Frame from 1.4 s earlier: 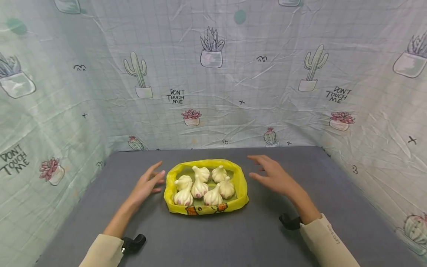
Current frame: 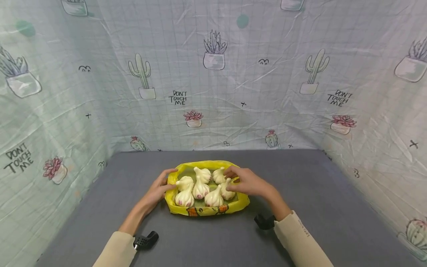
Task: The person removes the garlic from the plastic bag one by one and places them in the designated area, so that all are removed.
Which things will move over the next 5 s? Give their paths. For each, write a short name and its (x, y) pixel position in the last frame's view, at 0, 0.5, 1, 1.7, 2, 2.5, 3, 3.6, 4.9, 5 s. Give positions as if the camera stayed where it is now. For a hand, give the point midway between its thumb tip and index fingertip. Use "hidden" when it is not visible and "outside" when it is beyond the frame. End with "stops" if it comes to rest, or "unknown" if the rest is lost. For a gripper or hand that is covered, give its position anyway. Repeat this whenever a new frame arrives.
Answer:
white garlic bulb: (228, 192) (227, 191) (226, 191) (225, 191) (226, 189) (230, 180) (234, 175) (246, 165) (262, 158) (262, 158)
right hand: (223, 183) (224, 185) (224, 188) (221, 193) (222, 190) (226, 182) (230, 177) (241, 168) (259, 158) (259, 158)

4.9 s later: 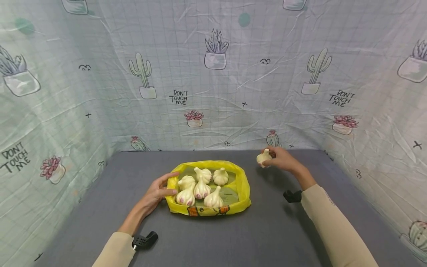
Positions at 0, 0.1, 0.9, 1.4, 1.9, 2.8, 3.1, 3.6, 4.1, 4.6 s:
white garlic bulb: (264, 159) (264, 159) (259, 166) stops
right hand: (260, 159) (260, 158) (257, 164) (257, 164) (257, 164) (259, 154) (249, 152) (228, 155) (220, 160) (217, 169)

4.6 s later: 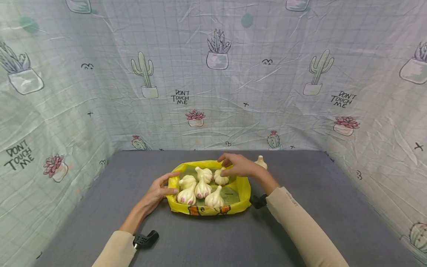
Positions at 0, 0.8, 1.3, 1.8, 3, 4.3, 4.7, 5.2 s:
white garlic bulb: (222, 177) (220, 179) (219, 179) (221, 178) (234, 175) (259, 160) (265, 157) (270, 158)
right hand: (218, 168) (217, 177) (214, 180) (215, 178) (229, 173) (256, 157) (263, 154) (268, 154)

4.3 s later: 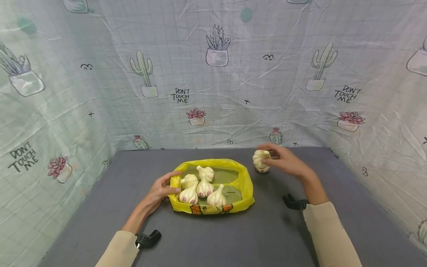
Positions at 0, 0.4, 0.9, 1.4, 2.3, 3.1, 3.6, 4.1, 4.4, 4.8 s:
white garlic bulb: (261, 158) (267, 156) (272, 156) (276, 157) (279, 163) stops
right hand: (258, 155) (265, 152) (271, 152) (274, 153) (278, 158) (279, 160) stops

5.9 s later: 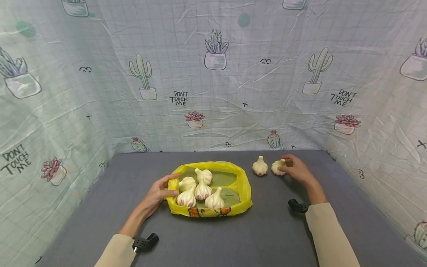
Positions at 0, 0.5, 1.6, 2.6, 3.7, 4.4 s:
right hand: (278, 163) (280, 154) (246, 155) (218, 176) (209, 191) (214, 199)

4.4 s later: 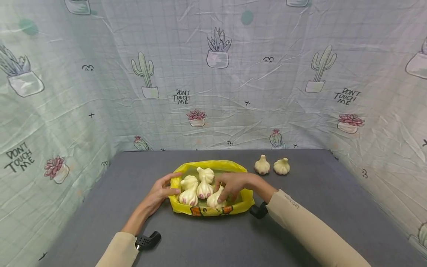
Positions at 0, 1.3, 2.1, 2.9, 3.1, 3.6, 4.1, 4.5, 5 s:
white garlic bulb: (216, 199) (216, 198) (219, 190) (226, 185) (230, 184) (238, 180) (248, 173) (257, 168) (266, 162)
right hand: (216, 198) (212, 199) (215, 191) (223, 185) (227, 184) (235, 181) (246, 173) (255, 168) (265, 162)

